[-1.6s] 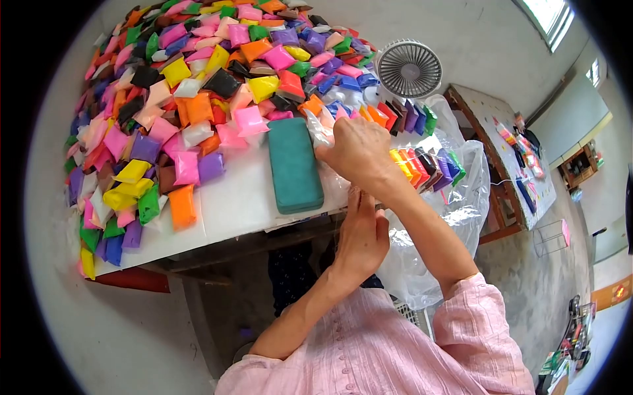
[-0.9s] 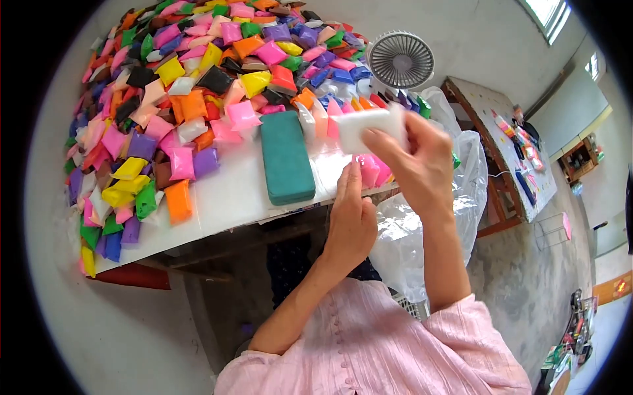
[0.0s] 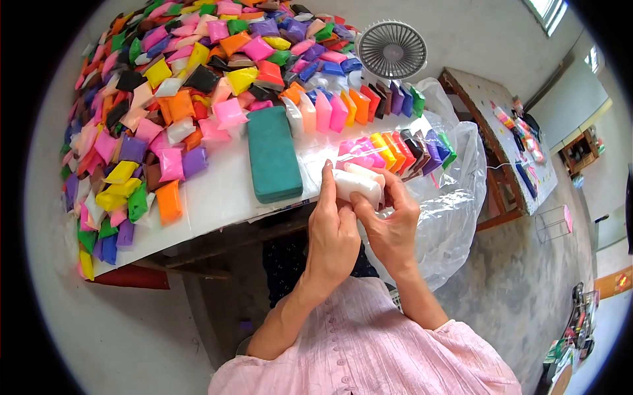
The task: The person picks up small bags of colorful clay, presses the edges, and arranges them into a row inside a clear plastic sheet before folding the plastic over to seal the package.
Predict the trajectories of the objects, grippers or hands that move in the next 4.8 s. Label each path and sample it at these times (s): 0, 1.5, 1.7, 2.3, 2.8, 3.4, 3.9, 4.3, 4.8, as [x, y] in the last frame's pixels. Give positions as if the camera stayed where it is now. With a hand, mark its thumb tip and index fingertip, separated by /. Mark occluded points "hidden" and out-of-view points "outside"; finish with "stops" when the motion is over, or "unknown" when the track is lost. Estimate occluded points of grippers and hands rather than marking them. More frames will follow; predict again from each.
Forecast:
white and peach clay bags: [358, 185] [327, 169] [327, 170] [323, 162] stops
clear plastic wrapper: [391, 178] [380, 181] [380, 181] [380, 179] [374, 181] [377, 181] [375, 178] [374, 179] [363, 190]
left hand: [345, 205]/[331, 162] [326, 236]/[329, 242] [325, 236]/[328, 243] [322, 236]/[326, 244] [319, 228]/[325, 236] [334, 233]/[345, 244] [333, 232]/[341, 242] [333, 231]/[344, 242] [398, 285]/[384, 277]
right hand: [356, 195]/[371, 173] [324, 180]/[348, 171] [327, 187]/[348, 173] [325, 179]/[342, 171] [333, 204]/[352, 193] [351, 173]/[359, 171] [321, 186]/[326, 182] [356, 196]/[363, 194] [404, 230]/[400, 224]

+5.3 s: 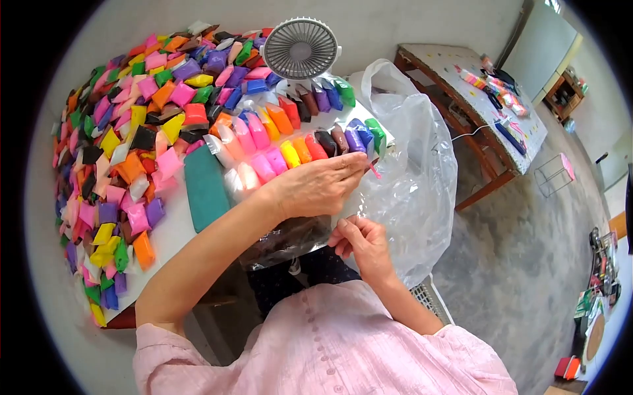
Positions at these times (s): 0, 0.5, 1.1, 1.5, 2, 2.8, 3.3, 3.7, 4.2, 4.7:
left hand: [336, 187]/[357, 169] [348, 191]/[367, 170] [355, 173]/[376, 154] [326, 117]/[323, 77] [322, 121]/[319, 125] [329, 162]/[324, 124] [322, 163]/[329, 129] [327, 167]/[331, 128] [332, 166]/[334, 128] [328, 162]/[334, 128]
right hand: [341, 218]/[334, 235] [340, 222]/[333, 235] [344, 219]/[336, 237] [348, 233]/[348, 245] [314, 184]/[324, 178] [318, 185]/[322, 174] [339, 158]/[335, 131] [342, 157]/[341, 137] [346, 159]/[344, 134] [348, 160]/[338, 120]

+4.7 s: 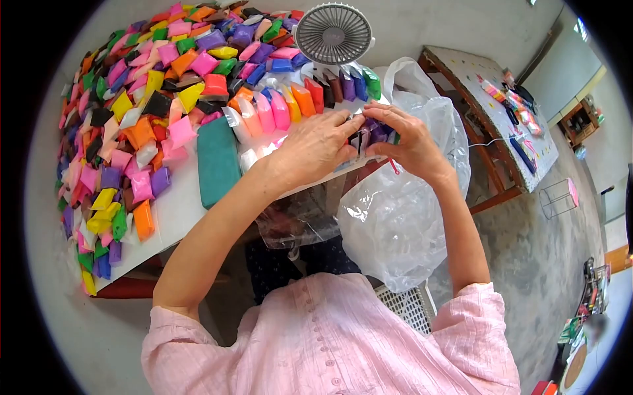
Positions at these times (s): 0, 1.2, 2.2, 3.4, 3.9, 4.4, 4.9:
clear plastic wrapper: [320, 183] [323, 185] [320, 174] [328, 155] [323, 154] [329, 153] [329, 152]
left hand: [350, 151]/[360, 117] [351, 150]/[367, 118] [348, 146]/[356, 124] [323, 135]/[316, 146] [317, 138]/[298, 143] [310, 143]/[295, 147] [318, 139]/[299, 151]
right hand: [369, 152]/[366, 110] [373, 221]/[366, 185] [360, 139]/[364, 132] [354, 124]/[369, 126] [349, 134]/[363, 121] [372, 111]/[389, 113] [395, 111]/[401, 114]

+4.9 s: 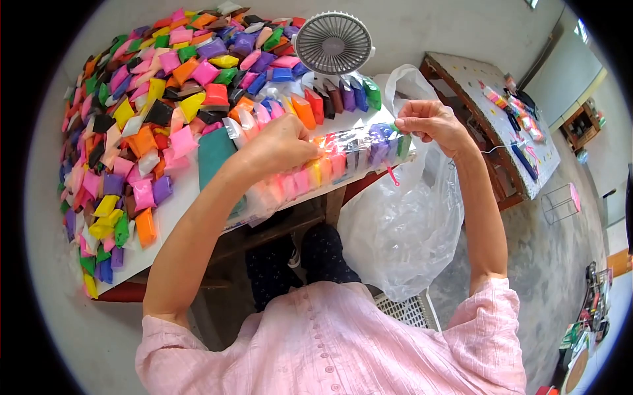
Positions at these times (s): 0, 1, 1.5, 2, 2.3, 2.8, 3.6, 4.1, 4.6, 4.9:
clear plastic wrapper: [328, 165] [326, 165] [316, 171] [305, 169] [303, 170] [309, 166] [310, 165] [312, 164] [314, 166] [319, 161]
left hand: [317, 151]/[298, 164] [316, 154]/[304, 166] [308, 156]/[308, 151] [268, 197]/[253, 185] [254, 182]/[247, 184] [245, 166]/[243, 168] [271, 189]/[264, 180] [282, 190]/[275, 172] [272, 189]/[254, 169] [283, 194]/[277, 174]
right hand: [394, 123]/[401, 126] [362, 137]/[363, 133] [319, 148]/[318, 145] [310, 152]/[312, 149] [311, 153]/[309, 144] [316, 156]/[317, 148] [335, 170]/[328, 157] [296, 187]/[286, 173] [366, 162]/[378, 133] [322, 181]/[315, 164]

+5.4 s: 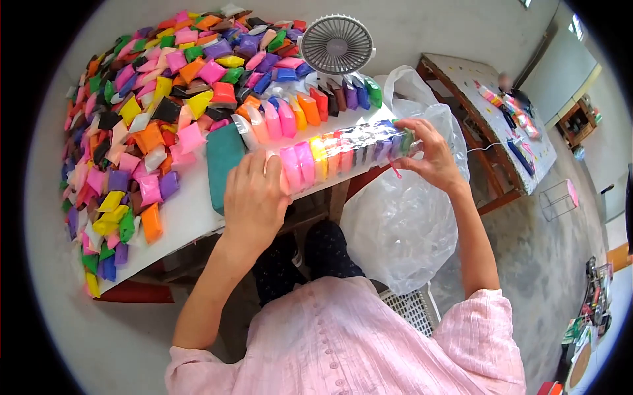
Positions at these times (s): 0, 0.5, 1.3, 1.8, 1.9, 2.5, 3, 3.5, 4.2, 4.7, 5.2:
clear plastic wrapper: [329, 156] [333, 144] [331, 142] [330, 148] [331, 151] [329, 151] [330, 151] [329, 150] [324, 153] stops
row of colorful clay bags: [331, 156] [332, 144] [330, 142] [330, 148] [331, 151] [330, 152] [331, 152] [330, 150] [327, 153] stops
left hand: [280, 194]/[277, 163] [275, 173]/[269, 140] [270, 180]/[254, 137] [271, 189]/[264, 152] [274, 194]/[265, 156] [282, 174]/[279, 148] [289, 165]/[285, 156] [303, 166]/[298, 153] [285, 170]/[268, 156] [277, 182]/[266, 167] [290, 175]/[277, 157]
right hand: [395, 159]/[396, 127] [403, 153]/[397, 120] [393, 154]/[396, 111] [381, 158]/[385, 122] [385, 161]/[389, 128] [384, 150]/[383, 132] [375, 153]/[376, 139] [317, 170]/[308, 152] [356, 148]/[347, 129] [381, 144]/[381, 135] [323, 160]/[320, 147]

